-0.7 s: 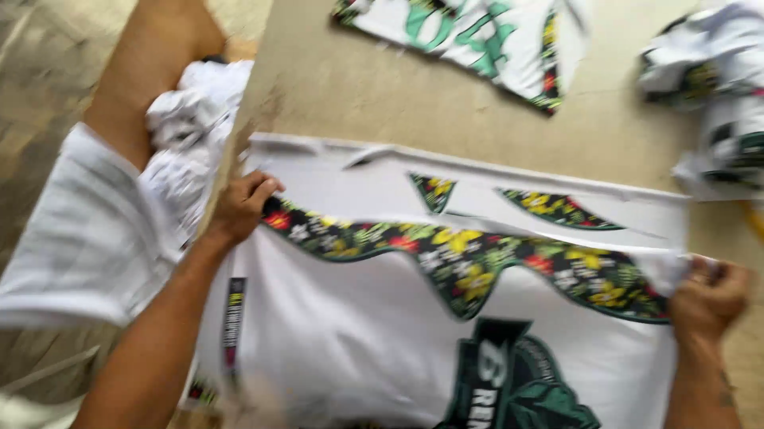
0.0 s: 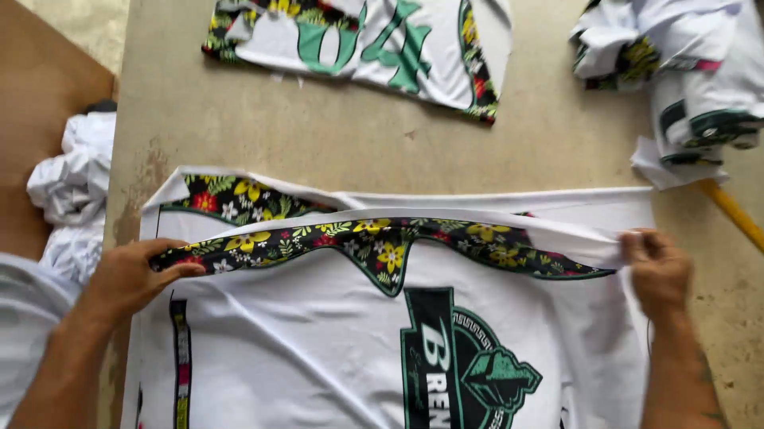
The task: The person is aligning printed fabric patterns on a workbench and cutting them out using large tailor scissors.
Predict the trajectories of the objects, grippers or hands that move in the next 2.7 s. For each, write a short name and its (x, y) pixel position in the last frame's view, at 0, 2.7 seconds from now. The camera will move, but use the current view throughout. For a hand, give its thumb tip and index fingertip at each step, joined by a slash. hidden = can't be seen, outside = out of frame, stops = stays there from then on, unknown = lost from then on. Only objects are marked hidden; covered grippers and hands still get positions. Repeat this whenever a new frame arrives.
white jersey fabric panel with BRENN logo and floral sides: (400, 381) (386, 352)
left hand: (201, 275)/(190, 245) outside
right hand: (628, 237)/(626, 239) outside

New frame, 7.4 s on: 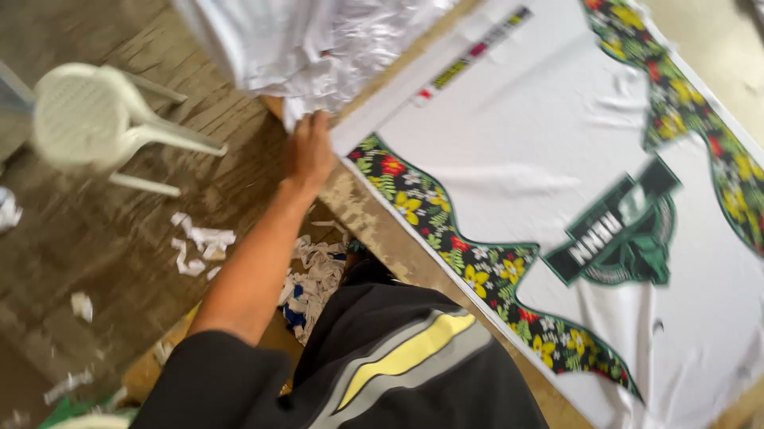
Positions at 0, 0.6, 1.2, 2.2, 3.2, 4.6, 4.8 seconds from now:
white jersey fabric panel with BRENN logo and floral sides: (573, 203) (619, 213) (632, 215) (596, 193) (759, 280) outside outside
left hand: (330, 138)/(333, 124) (386, 168)/(368, 123) (384, 169)/(365, 126) (389, 164)/(403, 119) outside outside outside
right hand: (644, 406)/(655, 410) outside outside outside outside outside outside

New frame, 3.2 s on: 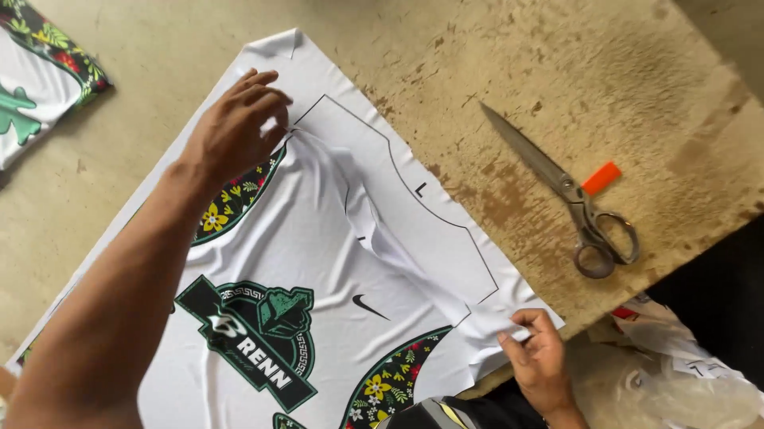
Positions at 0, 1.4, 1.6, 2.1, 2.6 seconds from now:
white jersey fabric panel with BRENN logo and floral sides: (227, 367) (235, 338) (233, 342) (238, 342) (220, 377)
left hand: (281, 124)/(283, 126) (306, 74)/(309, 66) (301, 71)/(309, 63) (298, 62)/(304, 42) (293, 346)/(255, 328)
right hand: (498, 337)/(506, 327) (489, 339)/(500, 336) (515, 320)/(529, 323) (521, 311)/(538, 317) (320, 178)/(312, 117)

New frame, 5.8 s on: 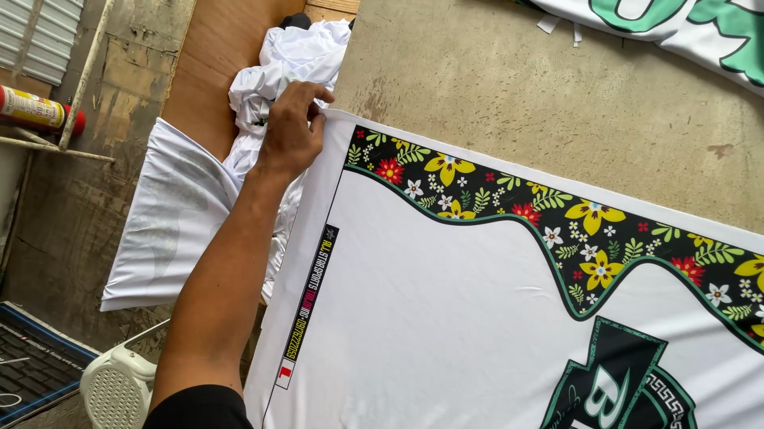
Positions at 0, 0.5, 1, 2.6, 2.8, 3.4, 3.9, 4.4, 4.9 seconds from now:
white jersey fabric panel with BRENN logo and floral sides: (549, 399) (512, 419) (491, 409) (466, 347) (528, 396) (542, 387) (548, 399) (539, 401) (540, 404)
left hand: (318, 114)/(329, 100) (339, 142)/(343, 131) (343, 166)/(336, 167) unknown

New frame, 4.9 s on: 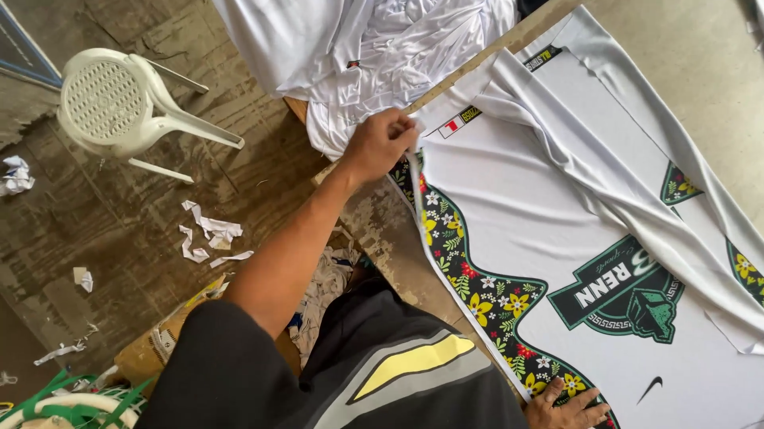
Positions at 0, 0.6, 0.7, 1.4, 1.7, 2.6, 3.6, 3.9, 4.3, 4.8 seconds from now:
white jersey fabric panel with BRENN logo and floral sides: (591, 254) (595, 260) (594, 260) (591, 256) (589, 255) (584, 256) (584, 256) (571, 226) (544, 254) (552, 262)
left hand: (418, 130)/(415, 136) (383, 160)/(386, 167) (378, 160)/(379, 163) (363, 159)/(367, 157) (359, 167)/(357, 157) (456, 116)/(466, 93) (607, 12)/outside (529, 122)/(541, 101) (562, 39)/(553, 43) (579, 37)/(587, 24)
right hand: (562, 376)/(599, 393) (563, 377)/(601, 390) (563, 378)/(601, 394) (563, 377)/(601, 394) (564, 376)/(602, 393) (635, 340)/(671, 358) outside unknown

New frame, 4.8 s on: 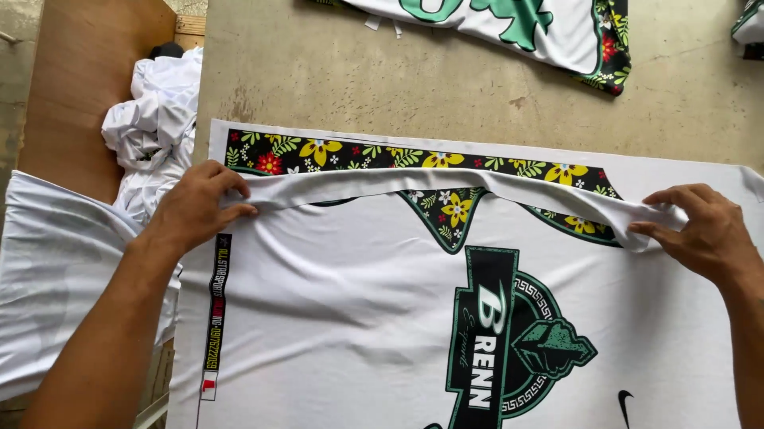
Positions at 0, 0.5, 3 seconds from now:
white jersey fabric panel with BRENN logo and floral sides: (451, 352) (440, 336) (466, 311)
left hand: (250, 209)/(246, 192) (240, 154)/(227, 135) (223, 122)/(228, 109)
right hand: (636, 227)/(647, 204) (644, 214)/(653, 205) (554, 147)/(569, 123)

